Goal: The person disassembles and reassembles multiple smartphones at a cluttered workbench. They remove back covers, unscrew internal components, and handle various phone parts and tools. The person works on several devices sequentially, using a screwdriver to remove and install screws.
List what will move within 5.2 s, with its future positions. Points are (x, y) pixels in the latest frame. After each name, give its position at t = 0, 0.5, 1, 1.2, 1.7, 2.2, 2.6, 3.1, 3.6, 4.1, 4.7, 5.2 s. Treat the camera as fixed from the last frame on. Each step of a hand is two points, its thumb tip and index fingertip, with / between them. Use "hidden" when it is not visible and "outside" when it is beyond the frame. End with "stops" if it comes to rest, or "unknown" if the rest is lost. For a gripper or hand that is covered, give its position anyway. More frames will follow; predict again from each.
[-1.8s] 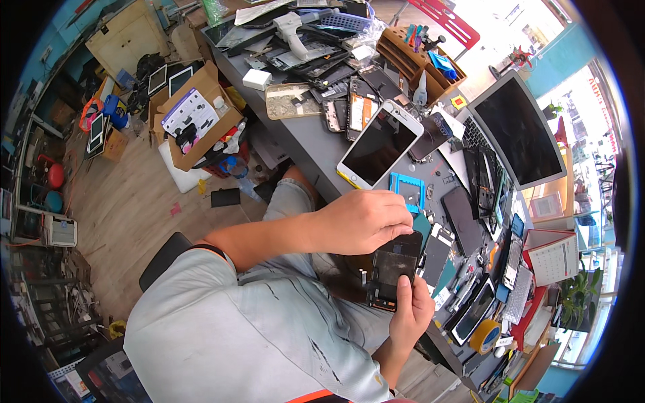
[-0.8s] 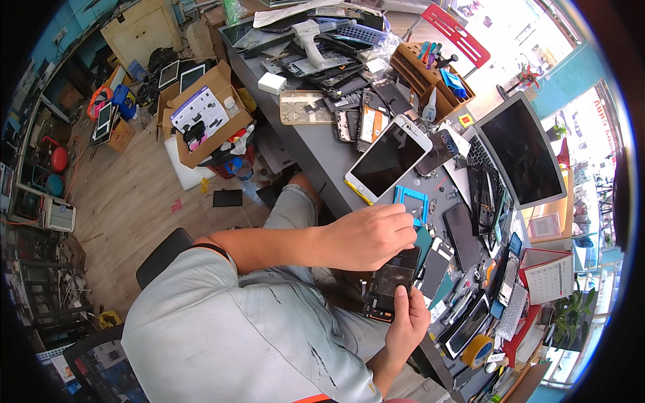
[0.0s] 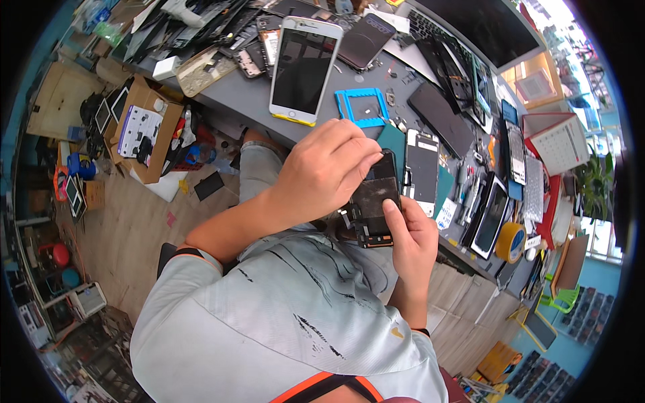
dark phone screen panel with orange connector: (377, 198) (383, 195) (372, 210) (374, 210) (375, 211) (405, 169) (379, 136) (372, 148) (396, 130) stops
phone screen with black and silver backplate: (422, 173) (422, 173) (422, 173) (422, 173) (422, 173) (422, 173) (422, 173) (424, 175) (481, 185) (419, 150) (434, 165) (432, 165)
left hand: (371, 156)/(374, 149) (373, 175)/(392, 148) (359, 197)/(376, 166) (362, 198)/(382, 168) (366, 198)/(382, 168) (397, 141)/(419, 110) (376, 103)/(396, 74) (372, 112)/(390, 79) (393, 112)/(397, 74) (426, 163)/(426, 151) (431, 175)/(430, 145) (425, 170)/(427, 147)
right hand: (389, 202)/(382, 199) (398, 202)/(388, 192) (390, 214)/(393, 206) (393, 216)/(397, 208) (395, 215)/(400, 213) (437, 206)/(445, 201) (395, 208)/(442, 196) (424, 208)/(446, 190) (473, 223)/(484, 203) (463, 216)/(475, 215) (450, 212)/(470, 212) (451, 230)/(468, 229)

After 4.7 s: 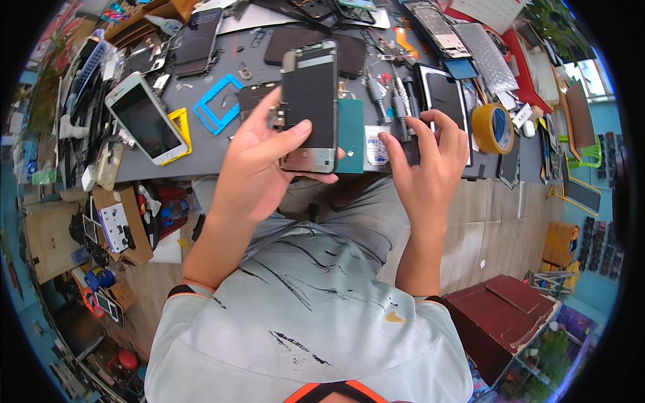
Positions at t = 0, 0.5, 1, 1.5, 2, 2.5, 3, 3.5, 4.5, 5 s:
phone screen with black and silver backplate: (308, 108) (309, 109) (310, 111) (309, 112) (302, 108) (298, 103) (294, 99) (299, 95) (302, 95) (309, 100)
gray precision screwdriver: (399, 110) (399, 110) (411, 116) (404, 147) (389, 155) (385, 156) (375, 154) (381, 153) stops
left hand: (304, 123)/(304, 87) (296, 122)/(304, 91) (305, 121)/(309, 91) (304, 118)/(302, 86) (303, 116)/(299, 83) (304, 114)/(290, 76) (302, 113)/(286, 72) (306, 108)/(285, 69) (309, 112)/(293, 75) (314, 110)/(299, 72)
right hand: (388, 138)/(411, 124) (403, 156)/(422, 144) (418, 134)/(434, 131) (427, 143)/(433, 109) (393, 152)/(415, 122) (385, 152)/(399, 136) (376, 160)/(379, 140) (374, 162)/(382, 142) (381, 150)/(382, 143) (388, 154)/(392, 143)

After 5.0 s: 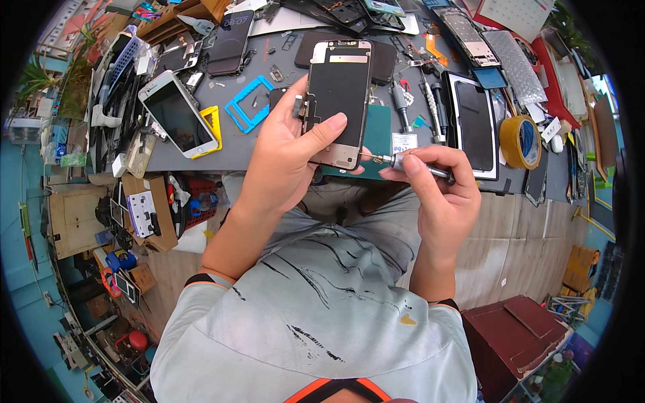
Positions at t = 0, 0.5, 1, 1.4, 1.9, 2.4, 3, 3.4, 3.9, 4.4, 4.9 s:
phone screen with black and silver backplate: (337, 105) (340, 103) (328, 89) (328, 88) (325, 81) (323, 82) (323, 82) (325, 83) (350, 92) (328, 92) (330, 111)
gray precision screwdriver: (408, 164) (413, 166) (402, 158) (403, 151) (398, 148) (395, 143) (394, 145) (403, 145) (402, 147) (416, 145) (408, 143)
left hand: (341, 115)/(328, 76) (344, 116)/(330, 77) (337, 110)/(319, 69) (337, 103)/(313, 63) (335, 97)/(310, 60) (333, 98)/(302, 60) (330, 101)/(305, 58) (329, 98)/(310, 55) (348, 111)/(338, 63) (326, 99)/(320, 66) (327, 103)/(326, 83)
right hand: (411, 162)/(416, 151) (412, 161)/(416, 153) (393, 159)/(396, 143) (394, 151)/(394, 129) (393, 148)/(395, 122) (388, 150)/(388, 124) (387, 152)/(387, 130) (398, 154)/(399, 134) (397, 157)/(401, 137) (409, 153)/(414, 133) (402, 152)/(406, 130)

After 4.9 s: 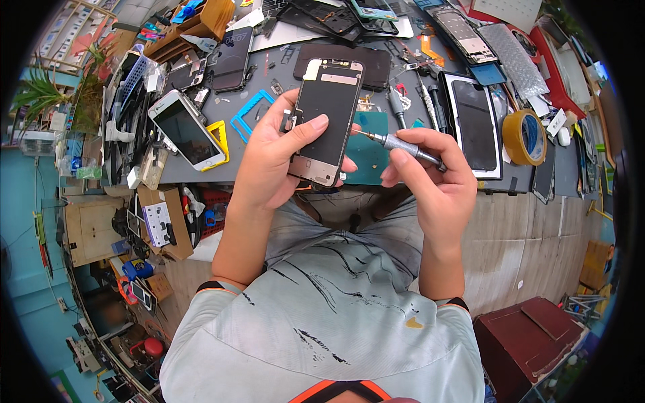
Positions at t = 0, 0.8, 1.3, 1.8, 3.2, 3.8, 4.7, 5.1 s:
phone screen with black and silver backplate: (326, 121) (329, 124) (334, 128) (333, 126) (322, 122) (322, 119) (326, 103) (342, 109)
left hand: (320, 114)/(322, 94) (326, 120)/(326, 97) (326, 121)/(332, 100) (332, 120)/(328, 93) (326, 124)/(323, 100) (327, 118)/(323, 94) (331, 106)/(321, 78) (345, 115)/(339, 87)
right hand: (396, 156)/(401, 135) (398, 157)/(400, 139) (402, 158)/(403, 140) (402, 158)/(402, 144) (390, 157)/(389, 131) (392, 148)/(392, 125) (394, 158)/(403, 130) (395, 159)/(403, 130)

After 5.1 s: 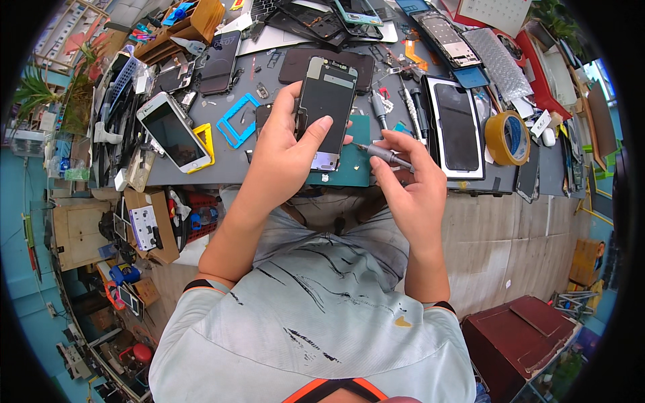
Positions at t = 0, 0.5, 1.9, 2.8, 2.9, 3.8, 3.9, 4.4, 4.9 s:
phone screen with black and silver backplate: (326, 112) (306, 106) (300, 150) (279, 125) (279, 125) stops
gray precision screwdriver: (384, 155) (402, 152) (407, 146) (377, 173) (378, 172) (376, 169) (376, 169) (378, 167) (379, 164)
left hand: (328, 118)/(323, 90) (310, 110)/(308, 87) (259, 105)/(320, 91) (228, 103)/(287, 78) (226, 102)/(288, 77) (224, 100)/(291, 75) stops
right hand: (378, 161)/(385, 133) (393, 158)/(403, 133) (403, 154)/(411, 134) (371, 185)/(384, 159) (371, 183)/(384, 158) (375, 174)/(382, 155) (374, 175)/(379, 154) (372, 174)/(383, 134) (373, 173)/(382, 136)

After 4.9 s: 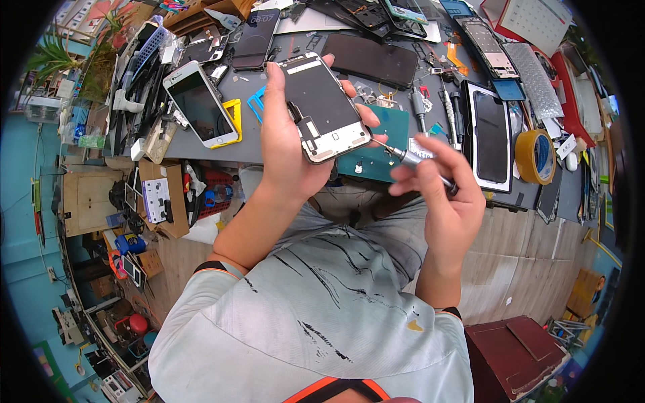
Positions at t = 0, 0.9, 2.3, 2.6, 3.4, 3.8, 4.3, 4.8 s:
phone screen with black and silver backplate: (322, 107) (326, 108) (330, 100) (299, 97) (247, 113) (251, 105) (250, 108) (246, 110)
gray precision screwdriver: (416, 163) (423, 164) (439, 155) (426, 129) (412, 109) (398, 100) (405, 85) outside
left hand: (265, 71)/(336, 58) (271, 72)/(339, 61) (345, 83)/(337, 54) (283, 74)/(299, 44) (213, 111)/(243, 63) (224, 97)/(252, 56) (227, 103)/(255, 60) (220, 107)/(252, 64)
right hand: (410, 172)/(423, 135) (418, 172)/(435, 134) (434, 164)/(439, 145) (414, 145)/(408, 129) (393, 135)/(394, 130) (393, 130)/(394, 125) (398, 122)/(401, 114) outside

